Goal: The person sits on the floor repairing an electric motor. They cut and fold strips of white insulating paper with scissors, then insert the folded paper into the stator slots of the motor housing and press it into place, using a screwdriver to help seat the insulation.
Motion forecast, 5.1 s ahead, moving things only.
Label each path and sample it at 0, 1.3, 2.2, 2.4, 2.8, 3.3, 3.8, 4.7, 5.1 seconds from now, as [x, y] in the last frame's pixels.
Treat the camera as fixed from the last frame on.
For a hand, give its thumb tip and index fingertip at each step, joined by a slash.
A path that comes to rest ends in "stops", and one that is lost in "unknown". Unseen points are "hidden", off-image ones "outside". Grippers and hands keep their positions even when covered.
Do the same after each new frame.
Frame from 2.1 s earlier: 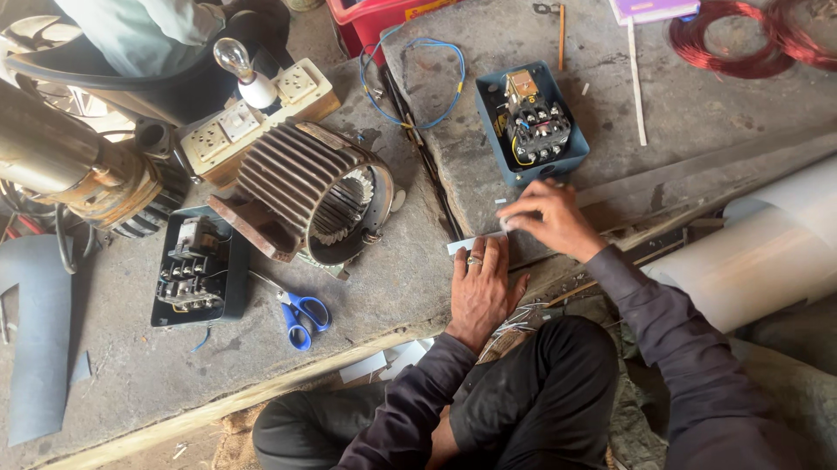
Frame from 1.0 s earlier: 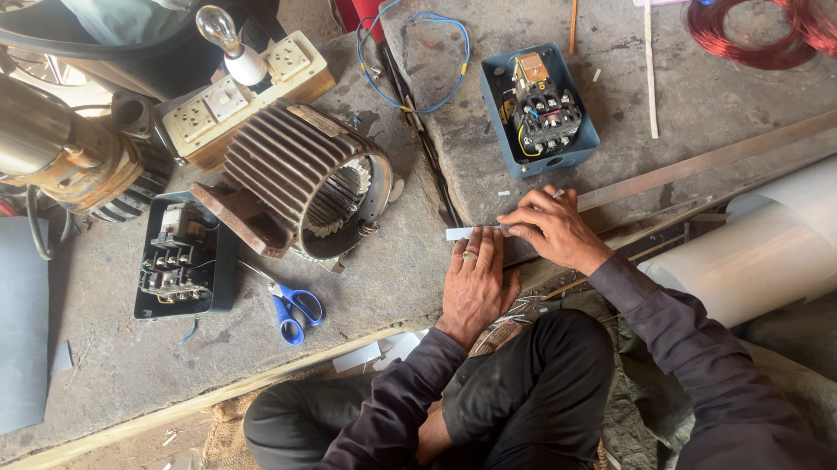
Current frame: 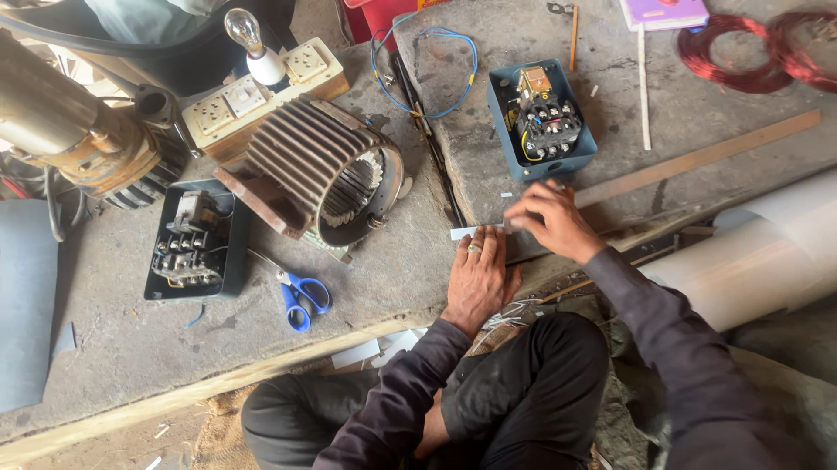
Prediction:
white insulating paper strip: [480, 231] [482, 342] [442, 364] [444, 363] [428, 361] [418, 350] [421, 346] [382, 310] [380, 243]
long rusty metal ruler: [663, 171] [645, 173] stops
left hand: [521, 264]/[499, 223] [450, 337]/[458, 333] [434, 377]/[441, 349] [433, 374]/[441, 350] [426, 371]/[435, 353] [419, 355]/[421, 332] [417, 360]/[413, 330] [383, 319]/[382, 302] [350, 293]/[345, 281]
right hand: [501, 219]/[498, 210] [482, 330]/[484, 323] [441, 382]/[434, 361] [436, 382]/[429, 364] [424, 383]/[422, 364] [421, 361]/[426, 339] [429, 353]/[430, 336] [389, 315]/[388, 305] [386, 251]/[385, 241]

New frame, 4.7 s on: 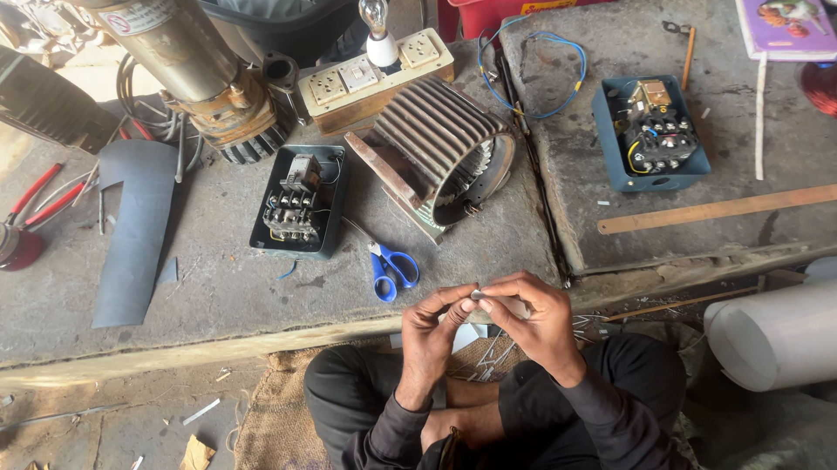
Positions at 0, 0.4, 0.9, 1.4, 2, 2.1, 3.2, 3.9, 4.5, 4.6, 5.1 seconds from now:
white insulating paper strip: [477, 296] [478, 233] [473, 202] [485, 213] [483, 211] [483, 213] [469, 330] [502, 327] [502, 331] [499, 328] [491, 320]
left hand: [474, 306]/[475, 290] [442, 275]/[438, 264] [344, 257]/[344, 249] [349, 256]/[351, 248] [352, 257]/[354, 247] [351, 256]/[353, 246] [469, 339]/[470, 327] [487, 320]/[493, 311] [487, 318]/[493, 310] [486, 317]/[491, 306] [482, 317]/[483, 306]
right hand: [486, 302]/[487, 292] [483, 241]/[483, 231] [473, 204]/[474, 195] [472, 206]/[478, 200] [471, 211]/[478, 206] [471, 211]/[476, 205] [477, 335]/[477, 323] [513, 339]/[499, 315] [500, 333]/[498, 321] [500, 336]/[498, 318] [498, 329]/[500, 316]

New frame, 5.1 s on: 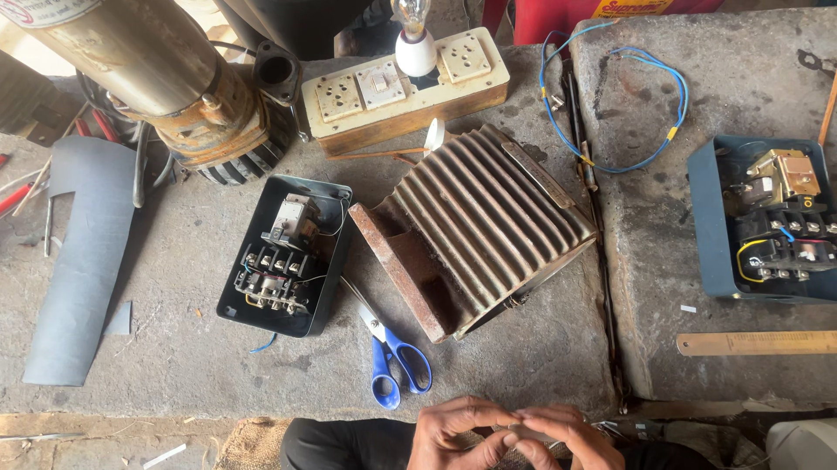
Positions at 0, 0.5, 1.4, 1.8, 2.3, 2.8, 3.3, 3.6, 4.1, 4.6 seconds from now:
white insulating paper strip: [519, 431] [515, 426] [516, 290] [537, 295] [533, 303] [543, 299] [540, 299] [537, 302] [515, 387] outside
left hand: [511, 438]/[513, 419] [513, 433]/[512, 420] [374, 338]/[379, 329] [354, 322]/[355, 306] [356, 321]/[356, 305] [356, 322]/[359, 307] [359, 323]/[361, 307] [360, 325]/[362, 309] [418, 389]/[423, 383] outside
right hand: [524, 434]/[528, 416] [521, 434]/[528, 420] [522, 292]/[526, 282] [515, 285]/[525, 265] [518, 284]/[528, 277] [522, 283]/[533, 266] [520, 288]/[533, 265] [520, 287]/[534, 275] [519, 397]/[523, 391] outside

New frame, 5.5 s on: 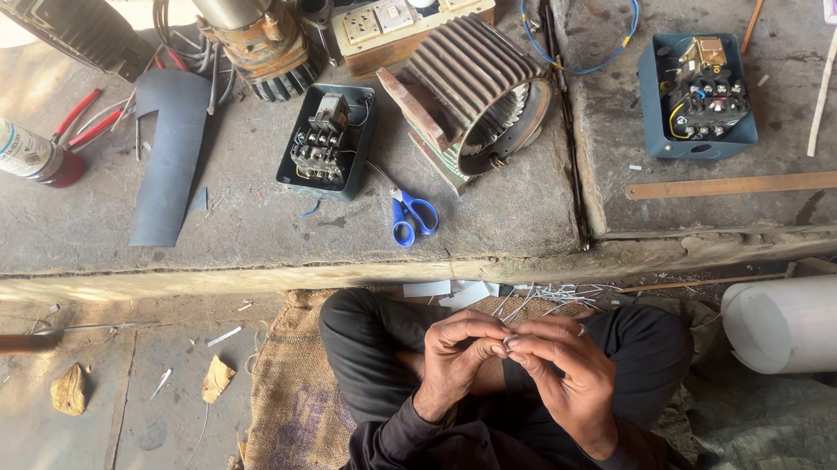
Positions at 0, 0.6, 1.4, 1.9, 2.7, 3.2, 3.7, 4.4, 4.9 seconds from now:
white insulating paper strip: [509, 343] [508, 352] [514, 343] [510, 340] [506, 340] [506, 336] [506, 334] [496, 326] [504, 159]
left hand: [504, 345]/[505, 334] [504, 346]/[504, 339] [500, 343]/[502, 340] [507, 347]/[507, 333] [503, 342]/[504, 329] [503, 340]/[501, 330] [502, 340]/[502, 330] [495, 331]/[492, 322] [369, 212]/[371, 212]
right hand: [512, 350]/[515, 338] [507, 364]/[509, 342] [512, 352]/[516, 343] [512, 347]/[517, 338] [508, 344]/[516, 326] [513, 338]/[515, 326] [512, 331]/[514, 323] [502, 328]/[506, 317] [508, 157]/[510, 152]

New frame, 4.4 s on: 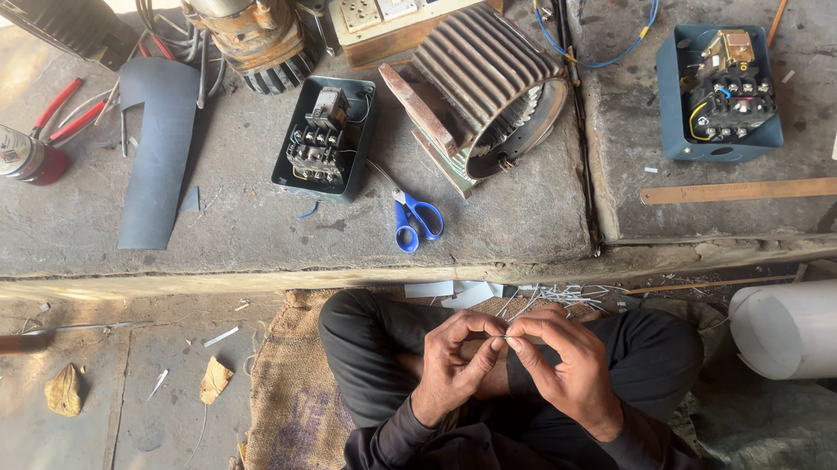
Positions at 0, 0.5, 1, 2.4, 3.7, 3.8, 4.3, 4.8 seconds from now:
white insulating paper strip: [505, 338] [513, 159] [517, 153] [519, 164] [531, 165] stops
left hand: [503, 343]/[500, 333] [371, 214]/[372, 213] [376, 211]/[373, 206] [381, 213]/[378, 207] unknown
right hand: [510, 341]/[515, 330] [517, 157]/[520, 152] [511, 151]/[514, 144] [513, 162]/[515, 151] [520, 155]/[529, 151] [517, 155]/[525, 148] [511, 156]/[525, 146] [521, 156]/[528, 150]

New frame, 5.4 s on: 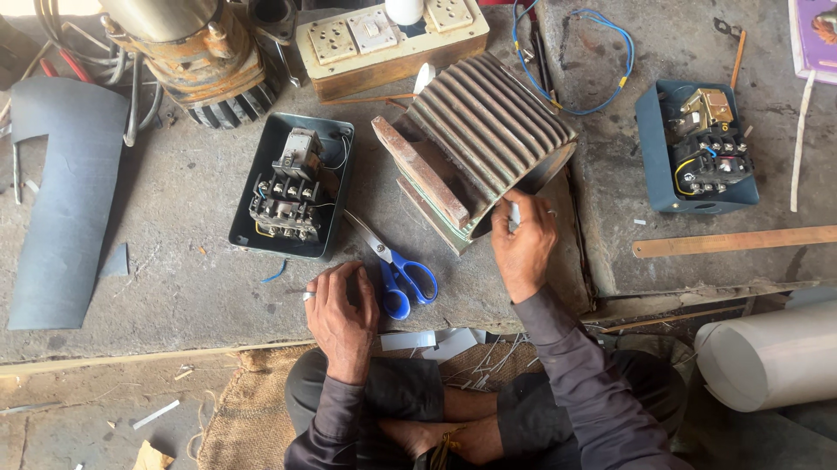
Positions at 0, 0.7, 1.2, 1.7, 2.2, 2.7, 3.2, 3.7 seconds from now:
white insulating paper strip: [514, 213] [519, 213] [511, 217] [513, 215] [509, 217] [488, 264] [492, 268] [490, 275]
right hand: [503, 202]/[509, 194] [500, 202]/[510, 196] [495, 205]/[507, 202] [499, 206]/[505, 200] [510, 223]/[518, 216] [499, 267]/[503, 262] [509, 266]/[512, 264] [543, 275]/[545, 269]

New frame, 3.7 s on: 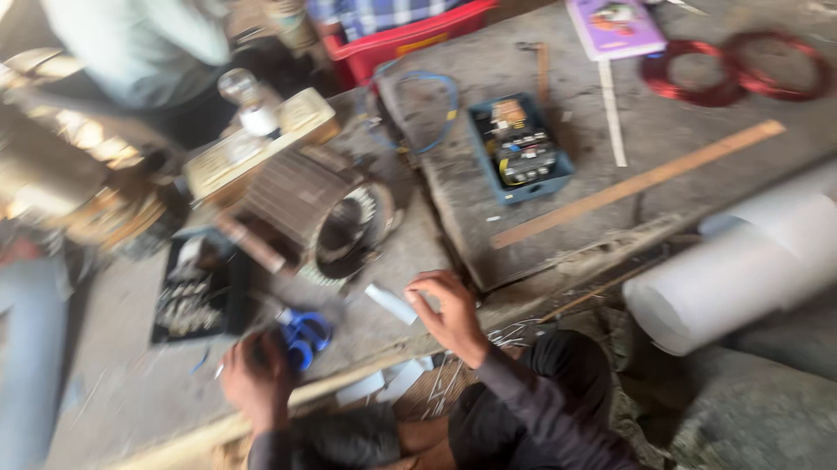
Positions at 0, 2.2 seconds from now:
left hand: [265, 317]/[255, 316] [240, 341]/[230, 329]
right hand: [413, 290]/[413, 284] [578, 243]/[556, 221]

